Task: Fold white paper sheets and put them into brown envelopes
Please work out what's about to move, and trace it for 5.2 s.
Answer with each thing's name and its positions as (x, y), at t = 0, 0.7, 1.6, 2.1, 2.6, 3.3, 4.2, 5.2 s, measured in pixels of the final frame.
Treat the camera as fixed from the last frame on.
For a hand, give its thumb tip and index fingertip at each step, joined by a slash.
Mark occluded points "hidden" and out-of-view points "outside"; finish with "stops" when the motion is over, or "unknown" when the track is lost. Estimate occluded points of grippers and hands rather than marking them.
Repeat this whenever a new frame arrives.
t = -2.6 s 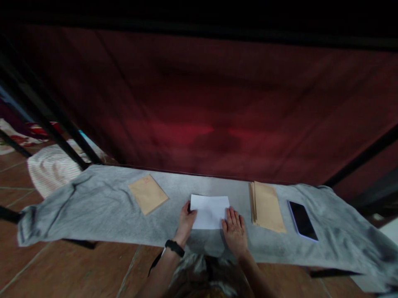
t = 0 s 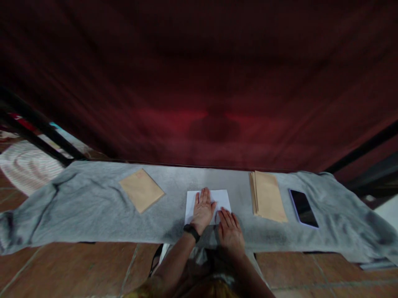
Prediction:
left hand: (214, 204)/(210, 191) (213, 233)/(214, 218) (212, 231)/(213, 217) (199, 223)/(195, 208) (215, 208)/(211, 196) (201, 206)/(203, 194) (207, 207)/(203, 194) (207, 207)/(202, 194)
right hand: (222, 227)/(218, 213) (220, 221)/(216, 211) (215, 218)/(211, 207) (223, 220)/(226, 206) (223, 219)/(225, 206) (206, 204)/(206, 194) (222, 204)/(225, 193) (219, 214)/(221, 202)

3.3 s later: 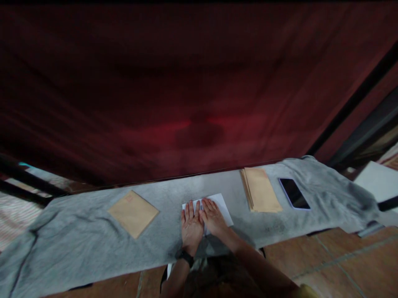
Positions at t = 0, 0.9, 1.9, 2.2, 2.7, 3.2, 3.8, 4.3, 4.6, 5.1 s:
white paper sheet: (208, 212) (207, 215) (207, 215) (207, 215) (207, 216) (207, 214) (207, 215) (208, 217) (212, 203) (208, 223)
left hand: (199, 216)/(198, 202) (205, 215)/(198, 202) (204, 215)/(198, 202) (205, 215)/(198, 203) (208, 223)/(206, 210) (214, 227)/(211, 213) (209, 228)/(203, 213) (210, 229)/(203, 213) (201, 227)/(194, 212) (185, 226)/(190, 216)
right hand: (203, 213)/(202, 202) (220, 208)/(221, 197) (218, 220)/(218, 206) (222, 221)/(224, 207) stops

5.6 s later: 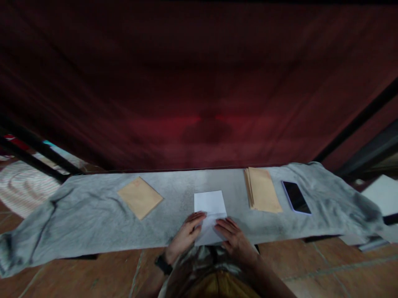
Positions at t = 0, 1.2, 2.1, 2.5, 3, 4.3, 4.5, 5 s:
white paper sheet: (210, 216) (209, 202) (209, 200) (209, 198) (209, 200) stops
left hand: (199, 228)/(208, 219) (198, 210)/(199, 211) (210, 212)/(211, 200) (206, 214)/(209, 200) (198, 211)/(195, 199) (201, 205)/(198, 194) stops
right hand: (227, 241)/(214, 229) (225, 208)/(223, 207) (224, 205)/(223, 198) (210, 215)/(208, 202) (220, 214)/(221, 201) (210, 205)/(212, 195) (211, 202)/(213, 192) (219, 202)/(221, 192)

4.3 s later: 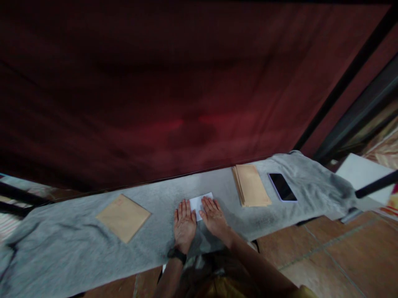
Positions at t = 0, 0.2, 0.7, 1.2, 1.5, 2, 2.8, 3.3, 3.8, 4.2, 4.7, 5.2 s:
white paper sheet: (200, 206) (199, 207) (201, 209) (201, 209) (200, 214) (202, 204) (200, 213) (197, 214) (194, 212) (196, 214) (198, 211) (196, 214)
left hand: (192, 214)/(188, 202) (192, 214)/(188, 202) (193, 213)/(188, 202) (190, 210)/(185, 203) (189, 211)/(184, 206) (184, 203)/(185, 199) (195, 216)/(194, 202) (195, 221)/(189, 209) (193, 221)/(189, 209) (191, 222)/(186, 209) (202, 216)/(196, 204) (195, 221)/(187, 208)
right hand: (202, 212)/(203, 201) (203, 208)/(204, 197) (211, 206)/(212, 195) (208, 223)/(209, 208) (207, 222)/(209, 208) (209, 208)/(203, 204) (211, 220)/(208, 209) (216, 218)/(212, 207) (201, 217)/(199, 206) (213, 215)/(211, 202) stops

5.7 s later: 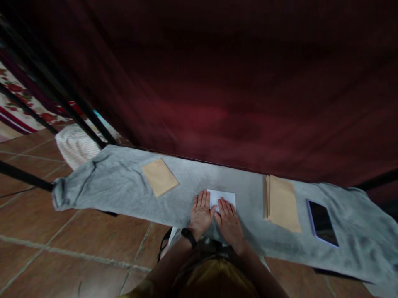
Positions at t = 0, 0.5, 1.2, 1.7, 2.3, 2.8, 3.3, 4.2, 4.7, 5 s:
white paper sheet: (221, 200) (219, 202) (217, 204) (229, 197) (229, 197) (229, 197) (229, 197) (227, 203) (221, 203) (223, 203)
brown envelope: (160, 176) (160, 176) (171, 187) (196, 205) (209, 211) (208, 210) (209, 213) (193, 204) (188, 202) (187, 203)
left hand: (213, 207)/(210, 193) (201, 206)/(201, 195) (177, 206)/(182, 203) (208, 229)/(208, 205) (211, 227)/(220, 200) (213, 222)/(221, 200) (214, 226)/(224, 205) (189, 214)/(190, 192) (185, 214)/(184, 192) (184, 214)/(184, 192)
right hand: (218, 215)/(218, 203) (223, 219)/(225, 204) (222, 217)/(222, 203) (216, 211)/(209, 203) (230, 212)/(227, 210) (237, 213)/(232, 210) (229, 214)/(225, 210) (235, 203)/(237, 203) (232, 207)/(232, 205) (235, 203)/(233, 199)

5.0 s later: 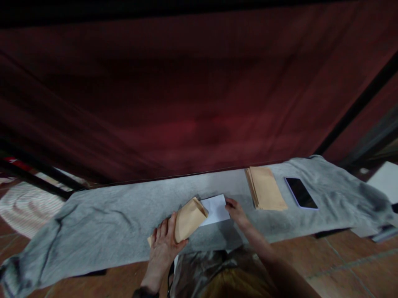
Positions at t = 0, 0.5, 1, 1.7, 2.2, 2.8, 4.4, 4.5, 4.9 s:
white paper sheet: (214, 210) (218, 200) (219, 209) (220, 206) (222, 206) hidden hidden hidden hidden
brown envelope: (180, 224) (184, 225) (186, 227) (194, 224) (196, 225) (198, 224) (209, 206) (206, 206) (205, 204)
left hand: (180, 238)/(174, 214) (183, 239)/(177, 214) (186, 239)/(181, 213) (196, 237)/(194, 210) (198, 237)/(198, 211) (200, 238)/(201, 210) (209, 225)/(202, 214) unknown
right hand: (227, 205)/(224, 202) (235, 195)/(232, 194) (230, 203)/(227, 202) (220, 206)/(221, 210) (222, 209)/(222, 211) (220, 214)/(219, 219) (232, 223)/(227, 213) (230, 229)/(221, 220) (221, 222)/(218, 224)

